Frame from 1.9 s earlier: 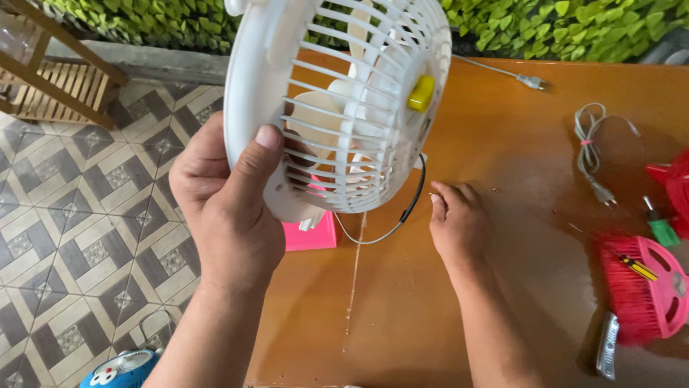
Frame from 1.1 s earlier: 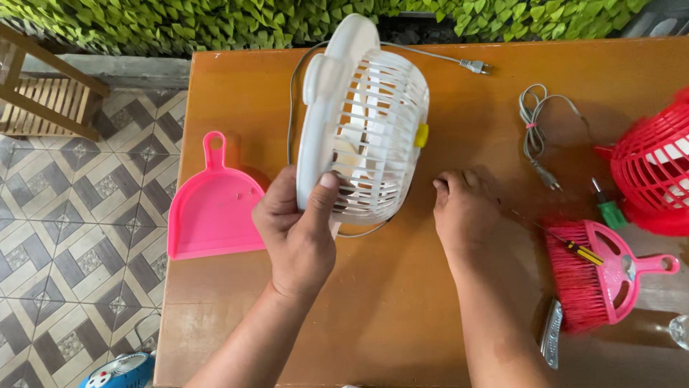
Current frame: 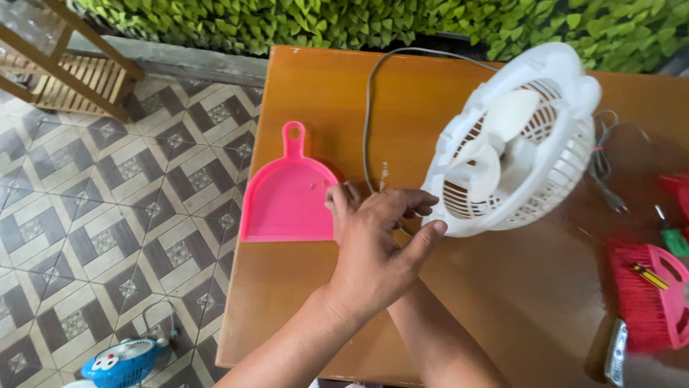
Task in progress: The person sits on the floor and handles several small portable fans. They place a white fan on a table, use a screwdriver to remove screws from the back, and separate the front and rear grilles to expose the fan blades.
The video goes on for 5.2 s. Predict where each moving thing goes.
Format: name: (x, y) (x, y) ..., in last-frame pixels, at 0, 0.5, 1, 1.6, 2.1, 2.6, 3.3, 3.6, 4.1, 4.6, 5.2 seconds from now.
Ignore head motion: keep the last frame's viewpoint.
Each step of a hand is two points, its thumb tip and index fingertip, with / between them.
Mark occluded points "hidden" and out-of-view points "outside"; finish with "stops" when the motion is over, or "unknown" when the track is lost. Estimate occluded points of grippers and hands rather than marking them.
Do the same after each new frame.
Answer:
white fan housing with rear grille: (517, 145) (517, 145) (517, 145) (517, 145) (517, 145) (517, 145) (517, 145) (517, 145) (505, 215) (532, 227) (532, 227)
white three-blade fan propeller: (490, 145) (490, 145) (490, 145) (490, 145) (490, 145) (490, 145) (490, 145) (490, 145) (513, 206) (537, 220) (523, 222)
small metal screw: (557, 222) (557, 222) (557, 222) (555, 223) (452, 210) (333, 195) (329, 203) (327, 206) (324, 212) stops
left hand: (437, 229)/(429, 207) (490, 303)/(494, 289) (435, 218)/(446, 219) (428, 266)/(426, 255) (399, 253)/(395, 249) (305, 206)/(302, 195) (318, 222)/(317, 215) (359, 228)/(356, 215) (452, 225)/(440, 183) (484, 224)/(490, 184) (530, 209)/(507, 218)
right hand: (345, 200)/(357, 187) (429, 222)/(414, 212) (510, 281)/(506, 276) (557, 224)/(562, 224) (438, 293)/(440, 290) (337, 205)/(336, 196) (365, 256)/(364, 249) (482, 253)/(605, 233) (568, 278)/(552, 249) (581, 258)/(580, 234) (534, 218)/(515, 215)

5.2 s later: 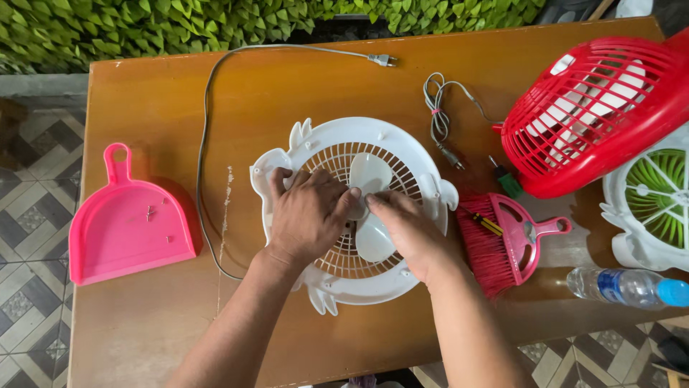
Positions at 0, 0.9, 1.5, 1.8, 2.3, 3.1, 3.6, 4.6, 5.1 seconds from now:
white three-blade fan propeller: (361, 205) (337, 197) (439, 201) (502, 225) (453, 263) stops
left hand: (353, 192)/(348, 204) (325, 168)/(345, 192) (413, 194)/(410, 215) (330, 172)/(349, 172) (321, 240)/(320, 210) (313, 264)/(313, 234) (322, 270)/(321, 239) (327, 241)/(320, 223) (313, 247)/(312, 227)
right hand: (374, 198)/(371, 196) (380, 189)/(368, 202) (470, 231)/(467, 204) (530, 243)/(523, 235) (468, 248)/(497, 230) (360, 223)/(356, 207) (363, 227)/(355, 204) (491, 246)/(507, 230) (459, 311)/(466, 271)

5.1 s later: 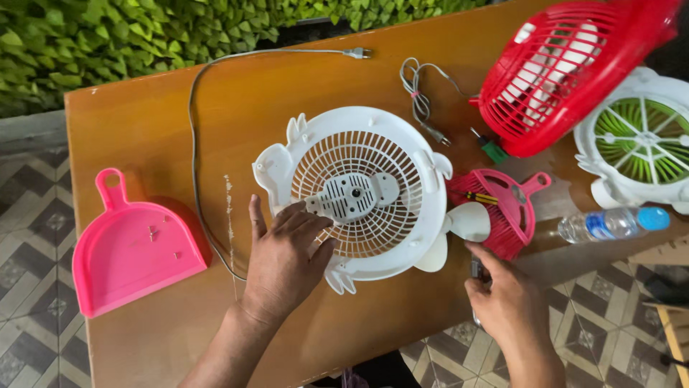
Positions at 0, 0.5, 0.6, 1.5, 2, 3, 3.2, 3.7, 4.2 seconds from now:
steel knife: (476, 278) (513, 329) (476, 313) (486, 191) (462, 190) (434, 276) (424, 289) (425, 291) (456, 202)
left hand: (332, 242)/(328, 223) (364, 262)/(361, 224) (358, 238)/(362, 204) (352, 193)/(344, 173) (380, 225)/(356, 174) (364, 230)/(358, 182) (366, 225)/(360, 179) (369, 226)/(360, 180) (380, 228)/(359, 179)
right hand: (476, 280)/(476, 242) (555, 358)/(536, 340) (509, 341)/(494, 325) (426, 194)/(433, 182) (406, 191)/(409, 185) (392, 235)/(379, 232) (390, 253)/(378, 237) (394, 246)/(383, 237) (394, 202)/(396, 187)

